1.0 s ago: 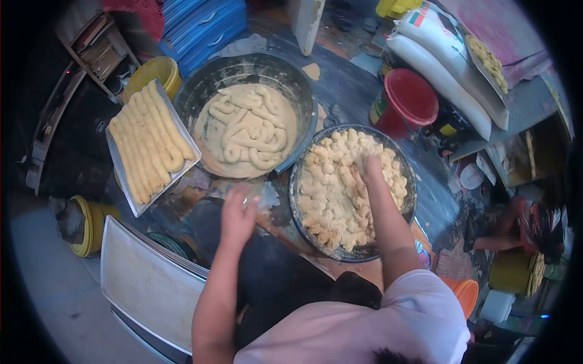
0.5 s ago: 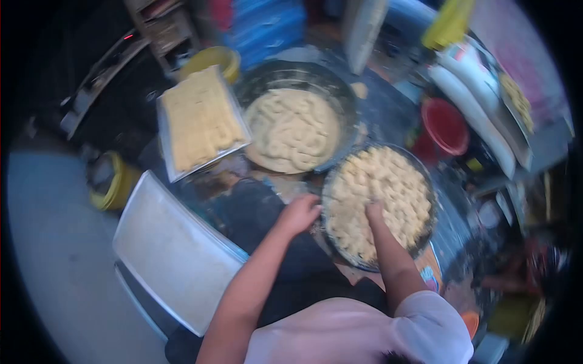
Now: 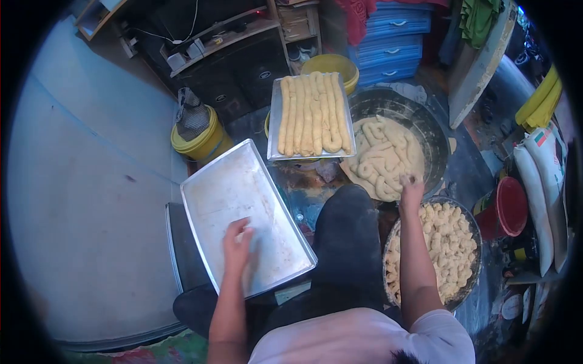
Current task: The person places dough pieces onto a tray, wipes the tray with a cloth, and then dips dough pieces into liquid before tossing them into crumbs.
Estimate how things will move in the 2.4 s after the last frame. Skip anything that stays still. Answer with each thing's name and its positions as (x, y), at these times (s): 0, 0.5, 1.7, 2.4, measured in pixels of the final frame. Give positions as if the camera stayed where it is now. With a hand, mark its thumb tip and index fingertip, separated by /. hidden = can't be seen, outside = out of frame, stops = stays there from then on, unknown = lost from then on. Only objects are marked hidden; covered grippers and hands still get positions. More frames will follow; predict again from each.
left hand: (251, 230)/(247, 220) (206, 261)/(220, 259) (205, 257)/(220, 254) (220, 223)/(204, 212)
right hand: (401, 175)/(407, 170) (409, 170)/(413, 166) (280, 209)/(287, 204) (398, 196)/(403, 187)

